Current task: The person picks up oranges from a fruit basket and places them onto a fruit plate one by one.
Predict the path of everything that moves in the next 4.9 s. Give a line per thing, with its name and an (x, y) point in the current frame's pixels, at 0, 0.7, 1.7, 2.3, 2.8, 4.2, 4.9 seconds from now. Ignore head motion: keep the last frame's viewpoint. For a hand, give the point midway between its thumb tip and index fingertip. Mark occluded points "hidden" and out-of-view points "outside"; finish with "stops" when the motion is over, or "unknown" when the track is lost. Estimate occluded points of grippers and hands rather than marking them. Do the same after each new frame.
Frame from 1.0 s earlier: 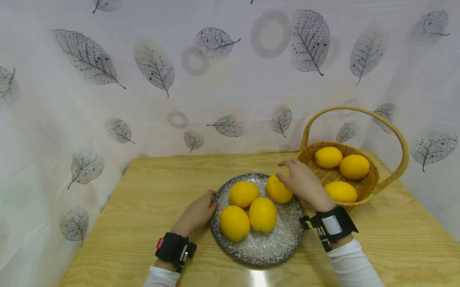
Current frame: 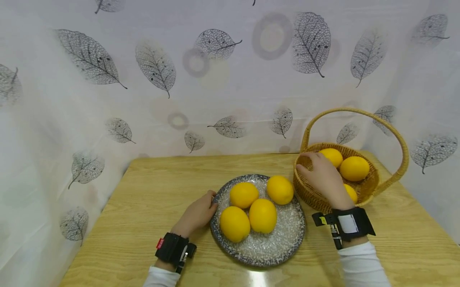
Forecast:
yellow-orange citrus fruit: (346, 194) (346, 194) (336, 194) (335, 192) (332, 191) (328, 188) (328, 185)
right hand: (300, 161) (317, 167) (322, 182) (326, 189) (320, 189) (316, 187) (316, 183)

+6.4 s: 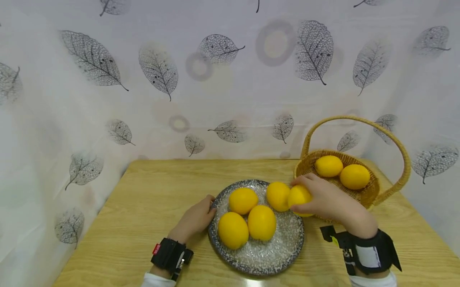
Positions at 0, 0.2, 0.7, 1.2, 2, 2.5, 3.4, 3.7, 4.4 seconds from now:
yellow-orange citrus fruit: (302, 200) (295, 206) (287, 217) (283, 221) (281, 223) (282, 227) (288, 233) stops
right hand: (291, 198) (284, 203) (274, 216) (271, 223) (269, 224) (269, 224) (271, 219) (272, 217) (275, 209)

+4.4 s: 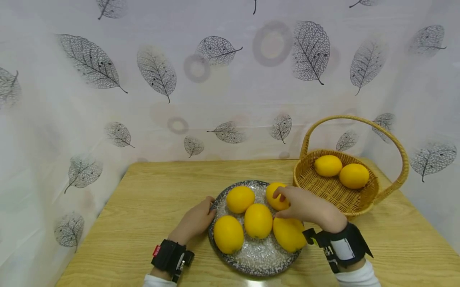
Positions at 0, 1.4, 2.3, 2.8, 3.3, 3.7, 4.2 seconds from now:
right hand: (274, 209) (332, 163) (345, 171) stops

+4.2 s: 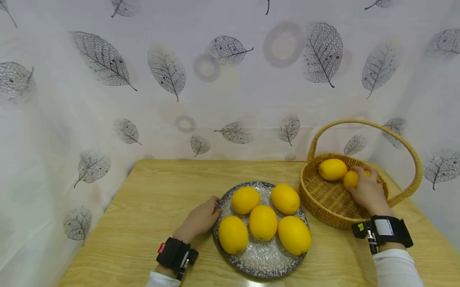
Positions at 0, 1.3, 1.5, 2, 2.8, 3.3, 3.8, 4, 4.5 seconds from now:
yellow-orange citrus fruit: (357, 180) (351, 183) (349, 182) (343, 184) (338, 190) (322, 202) (309, 217) (302, 225) (268, 249)
right hand: (352, 177) (345, 182) (344, 183) (342, 182) (336, 189) (320, 202) (306, 220) (299, 228) (262, 254)

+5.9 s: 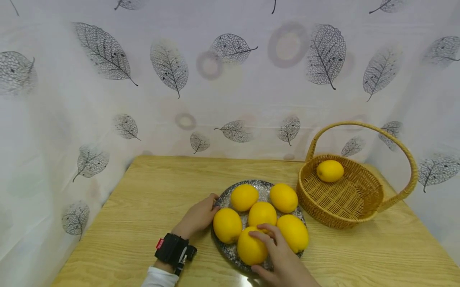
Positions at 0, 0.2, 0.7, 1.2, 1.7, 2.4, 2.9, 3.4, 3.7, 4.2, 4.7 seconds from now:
yellow-orange citrus fruit: (254, 246) (254, 245) (253, 245) (248, 242) stops
right hand: (250, 251) (251, 249) (252, 248) (248, 245) (241, 242) (243, 242) (250, 232) (279, 187) (304, 163) (322, 162) (322, 166)

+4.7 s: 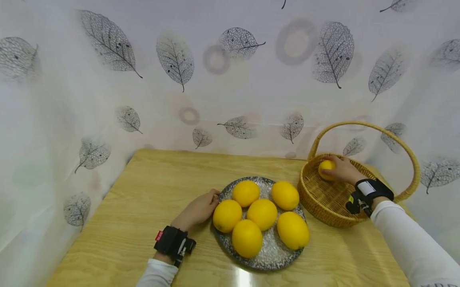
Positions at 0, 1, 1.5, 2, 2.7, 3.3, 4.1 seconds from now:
yellow-orange citrus fruit: (330, 170) (332, 170) (320, 172) (282, 180) (265, 188) (262, 191) (260, 193)
right hand: (325, 164) (326, 165) (313, 169) (276, 179) (257, 188) stops

